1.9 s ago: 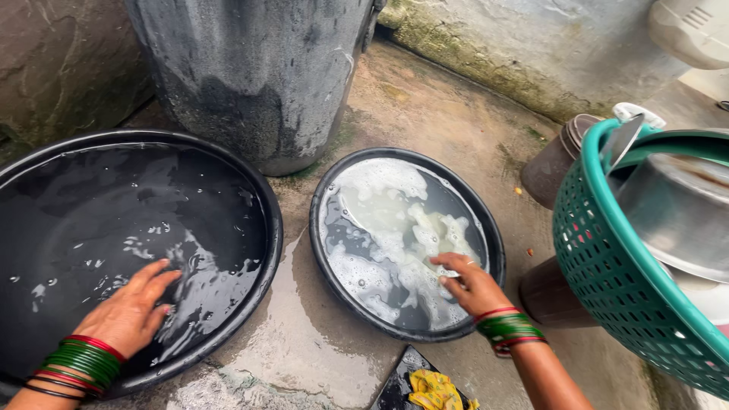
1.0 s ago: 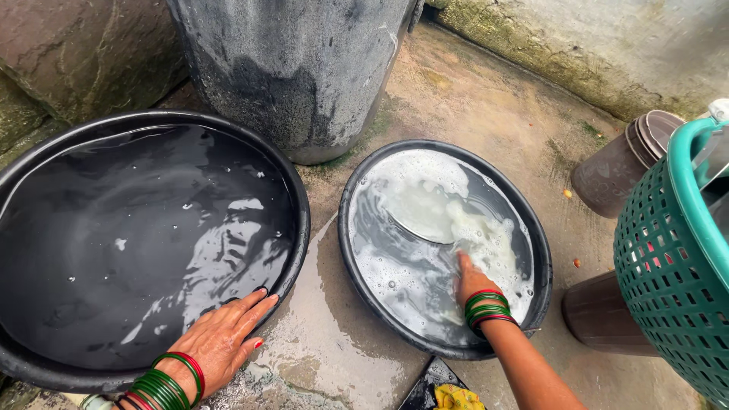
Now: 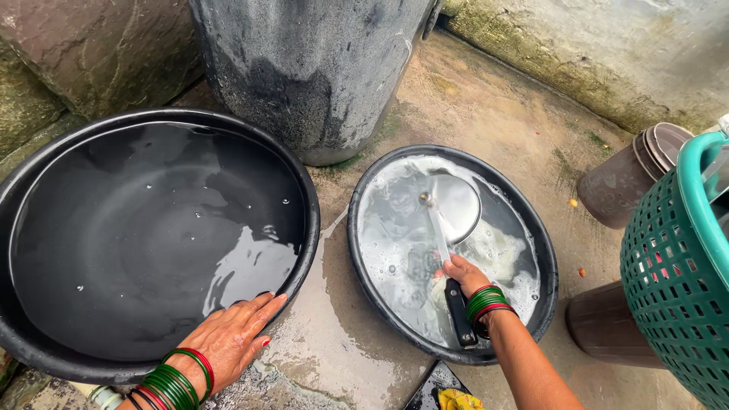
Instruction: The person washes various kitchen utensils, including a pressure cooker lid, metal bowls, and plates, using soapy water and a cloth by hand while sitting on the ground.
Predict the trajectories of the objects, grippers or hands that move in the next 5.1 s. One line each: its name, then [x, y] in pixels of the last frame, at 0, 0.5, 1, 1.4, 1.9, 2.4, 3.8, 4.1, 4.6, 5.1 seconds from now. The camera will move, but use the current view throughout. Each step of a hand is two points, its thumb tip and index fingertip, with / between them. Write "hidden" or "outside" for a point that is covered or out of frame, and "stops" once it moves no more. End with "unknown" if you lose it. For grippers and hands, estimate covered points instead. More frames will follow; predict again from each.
steel pressure cooker lid with black handle: [449, 216] [433, 220] [425, 218] [429, 212] [450, 196] [486, 177] [383, 177] [227, 204] [161, 200] [179, 200]
left hand: [267, 341]/[281, 291] [267, 341]/[281, 291] [267, 343]/[281, 293] [266, 340]/[280, 291] [266, 340]/[280, 291] [269, 339]/[285, 289] [257, 309]/[261, 273] [230, 288]/[247, 264] [205, 272]/[202, 253] [241, 301]/[229, 268]
right hand: [445, 264]/[436, 263] [442, 272]/[448, 257] [447, 271]/[448, 253] [448, 263]/[450, 247] [461, 246]/[459, 235] [492, 235]/[483, 223] [394, 232]/[380, 221] [260, 242]/[249, 242] [377, 244]/[371, 225] [445, 291]/[449, 275]

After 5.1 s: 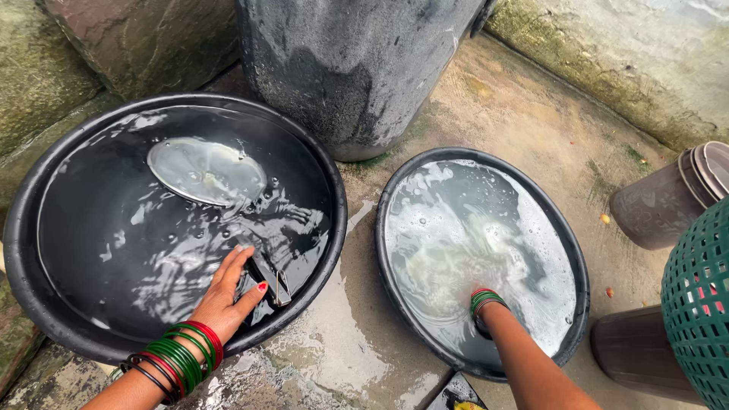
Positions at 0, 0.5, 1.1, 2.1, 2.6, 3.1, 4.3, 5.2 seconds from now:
steel pressure cooker lid with black handle: [210, 177] [205, 164] [205, 164] [203, 161] [198, 169] [178, 162] [178, 165] [138, 165]
left hand: [260, 284]/[250, 249] [261, 296]/[263, 267] [243, 281]/[251, 246] [196, 252]/[192, 210] [202, 252]/[192, 222] [198, 261]/[189, 222] [193, 267]/[188, 229] [200, 267]/[191, 234]
right hand: [456, 293]/[461, 278] [441, 291]/[439, 278] [369, 259]/[360, 240] [269, 273]/[269, 240] [269, 241]/[292, 244] [264, 272]/[260, 221] [255, 276]/[267, 219] [212, 257]/[226, 240]

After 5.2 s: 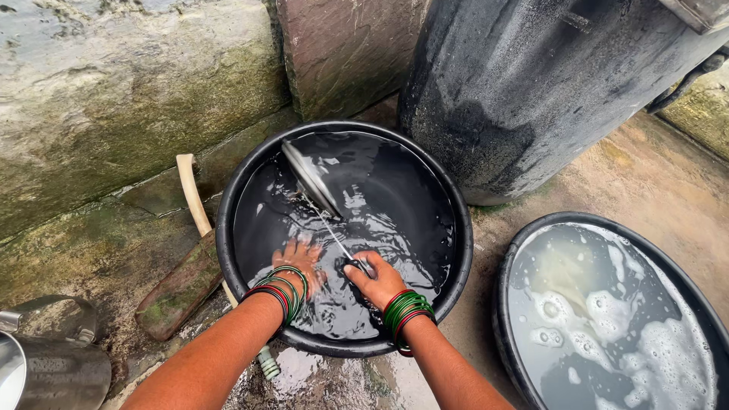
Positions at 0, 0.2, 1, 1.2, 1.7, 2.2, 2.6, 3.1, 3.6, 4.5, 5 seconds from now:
steel pressure cooker lid with black handle: [314, 187] [337, 180] [331, 197] [330, 197] [328, 199] [313, 192] [325, 194] [328, 187] [335, 186] [347, 188] [341, 193]
left hand: [323, 276]/[318, 245] [318, 277]/[319, 240] [323, 272]/[323, 238] [322, 277]/[325, 243] [309, 287]/[319, 247] [326, 276]/[322, 244] [320, 271]/[323, 243] [318, 277]/[319, 261] [324, 251]/[314, 234] [323, 278]/[322, 248] [326, 279]/[326, 246]
right hand: [347, 272]/[355, 258] [359, 256]/[352, 260] [351, 292]/[365, 242] [361, 290]/[370, 250] [371, 294]/[368, 260] [359, 277]/[364, 242] [365, 268]/[356, 251] [374, 280]/[380, 275] [373, 300]/[374, 256] [372, 289]/[381, 266] [374, 286]/[381, 278]

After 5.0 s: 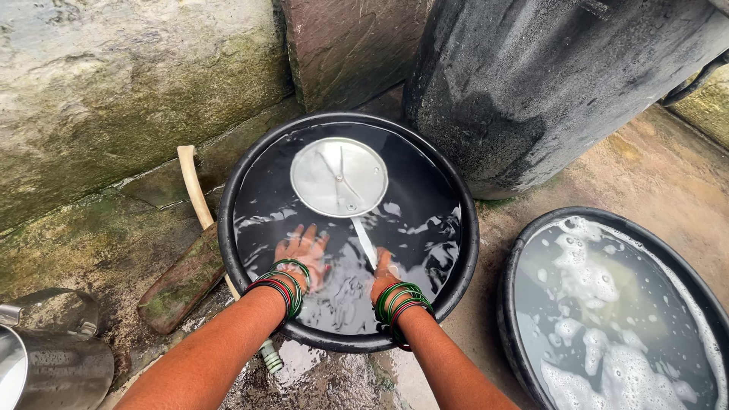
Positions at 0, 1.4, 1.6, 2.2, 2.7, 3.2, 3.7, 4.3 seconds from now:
steel pressure cooker lid with black handle: [341, 183] [342, 179] [344, 186] [415, 216] [611, 254] outside outside outside
left hand: [326, 270]/[325, 237] [327, 266]/[326, 233] [323, 263]/[323, 234] [310, 258]/[314, 225] [334, 278]/[340, 248] [335, 275]/[336, 255] stops
right hand: [374, 278]/[380, 270] [371, 275]/[388, 250] [369, 276]/[383, 253] [437, 310]/[430, 298] outside/[579, 375] outside outside outside

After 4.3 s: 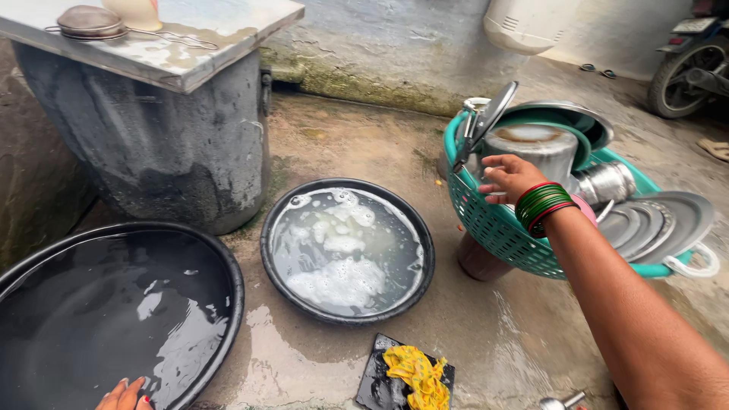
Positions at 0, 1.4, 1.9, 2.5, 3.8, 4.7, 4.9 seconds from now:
red plastic plate: hidden outside outside outside [480, 391] [457, 375] [457, 375]
small steel cup: hidden outside outside outside outside [533, 405] [533, 405]
left hand: [152, 384]/[149, 363] [491, 328]/[507, 278] outside/[479, 386] outside/[505, 409] outside outside outside
right hand: [489, 171]/[486, 163] [715, 321]/[702, 306] outside outside outside outside outside

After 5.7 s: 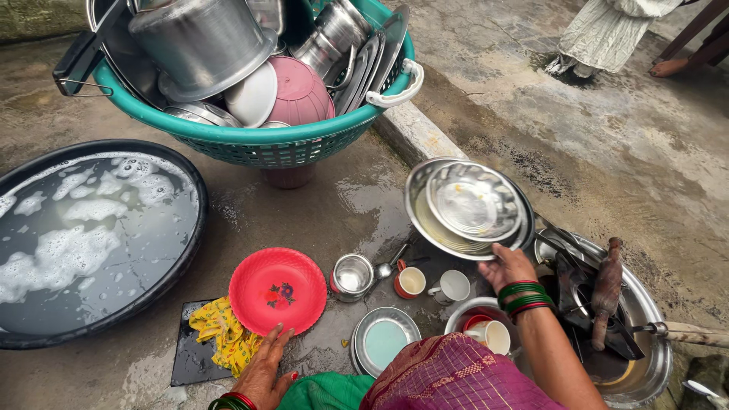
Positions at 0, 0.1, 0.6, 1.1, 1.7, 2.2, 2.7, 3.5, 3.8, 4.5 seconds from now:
shallow steel bowl: [474, 202] [427, 204] [380, 209] [370, 219] [370, 219] [370, 219] [369, 220] [503, 176] [489, 204] [450, 196]
wide deep steel plate: [461, 214] [416, 215] [377, 223] [372, 219] stops
left hand: [293, 378]/[291, 326] [291, 378]/[288, 327] [281, 377]/[280, 327] [298, 367]/[297, 319] [304, 348]/[301, 308] [297, 352]/[297, 313] [294, 357]/[293, 318] stops
right hand: [496, 245]/[494, 248] [458, 241]/[459, 244] [405, 237]/[403, 240] [475, 220]/[471, 216] [439, 188]/[428, 192] [449, 195]/[438, 196] [395, 228]/[411, 222] [522, 208]/[538, 191] [504, 232]/[524, 231] [473, 223]/[496, 211]

